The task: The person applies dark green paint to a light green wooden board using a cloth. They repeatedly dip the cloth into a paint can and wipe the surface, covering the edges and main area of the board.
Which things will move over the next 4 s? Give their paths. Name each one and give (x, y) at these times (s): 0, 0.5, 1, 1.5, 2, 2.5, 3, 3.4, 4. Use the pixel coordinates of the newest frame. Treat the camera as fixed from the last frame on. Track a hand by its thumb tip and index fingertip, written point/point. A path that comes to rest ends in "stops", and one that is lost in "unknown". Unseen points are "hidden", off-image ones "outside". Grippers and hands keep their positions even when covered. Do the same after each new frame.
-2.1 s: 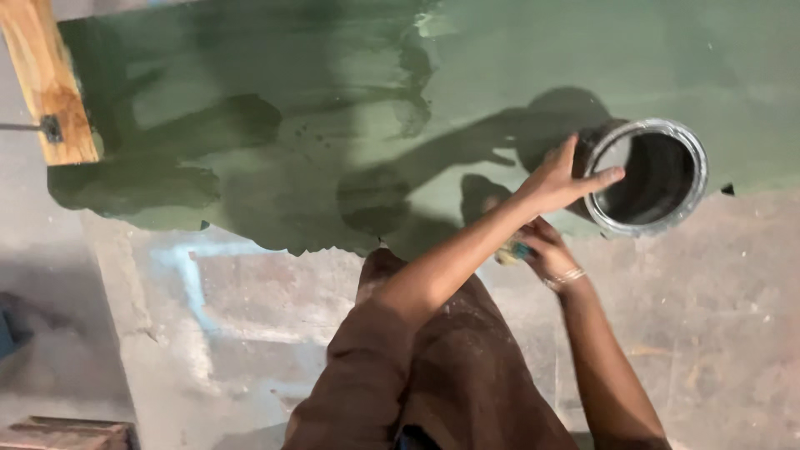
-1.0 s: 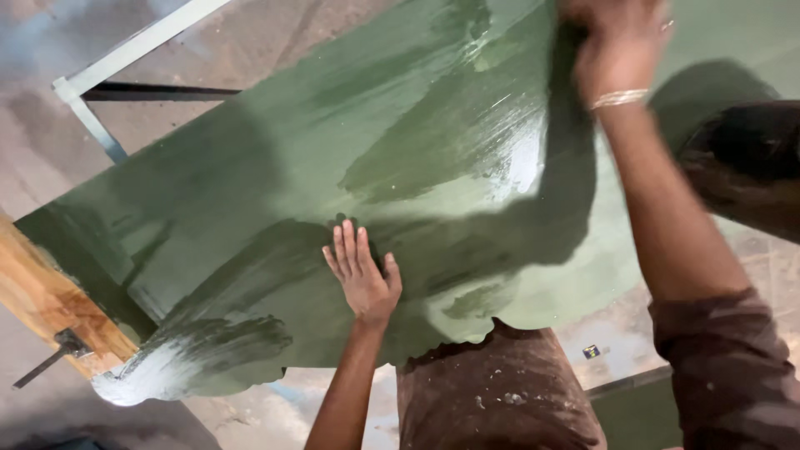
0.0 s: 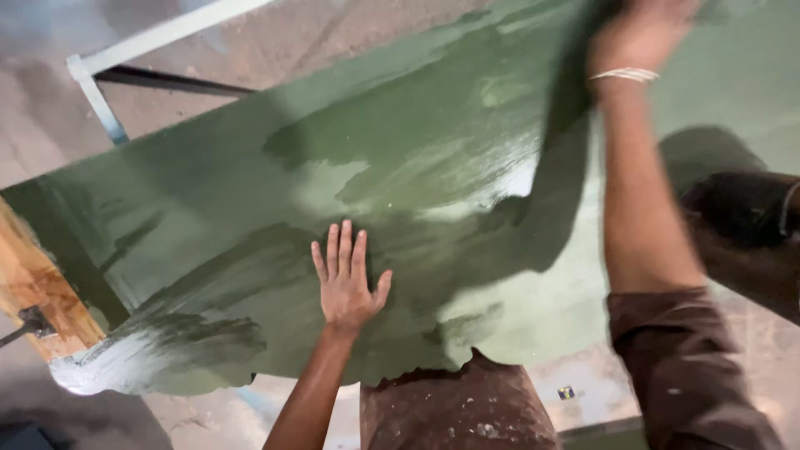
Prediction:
paint-stained striped cloth: (231, 142) (139, 155) (113, 307) (95, 341) (78, 373) (396, 216) (338, 287) (237, 334) (434, 179)
left hand: (387, 270)/(359, 232) (316, 317)/(302, 289) (170, 383)/(147, 369) (162, 395)/(136, 388) (164, 411)/(138, 410) (268, 346)/(240, 326) (237, 387)/(213, 366) (218, 404)/(188, 381) (309, 348)/(284, 324)
right hand: (634, 20)/outside (160, 188)/(119, 163) (137, 321)/(106, 315) unknown

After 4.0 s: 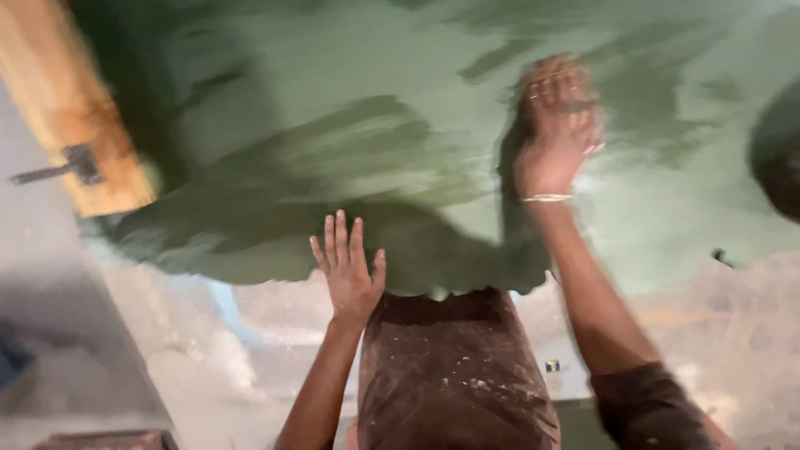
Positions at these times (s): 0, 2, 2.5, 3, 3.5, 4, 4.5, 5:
paint-stained striped cloth: (558, 82) hidden (535, 77) outside outside outside outside outside
left hand: (378, 250)/(356, 220) (513, 196)/(500, 155) (515, 199)/(501, 155) (711, 233)/(718, 190) outside outside outside outside
right hand: (539, 138)/(534, 89) outside (540, 106)/(544, 60) outside outside outside outside outside

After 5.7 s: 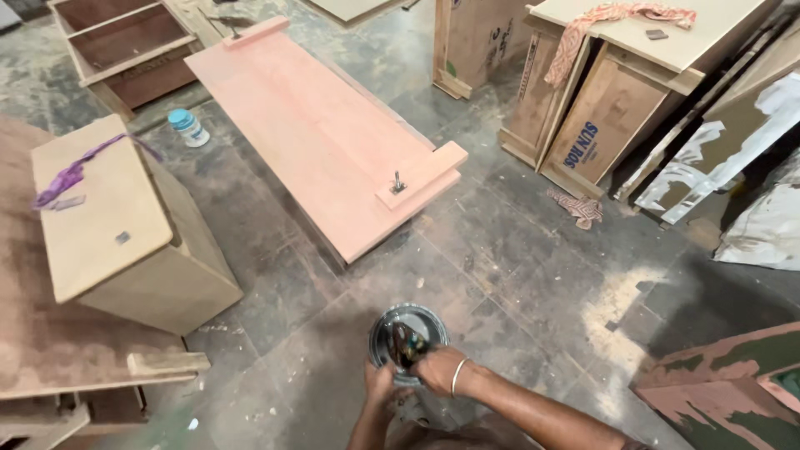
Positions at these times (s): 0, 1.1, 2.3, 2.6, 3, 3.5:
metal paint can: (408, 344) (340, 197) hidden hidden hidden hidden
paint-stained striped cloth: (406, 344) (340, 186) hidden hidden hidden hidden
left hand: (395, 360)/(387, 344) (336, 214)/(330, 209) outside outside outside outside
right hand: (428, 378)/(419, 376) (352, 210)/(347, 202) outside outside outside outside

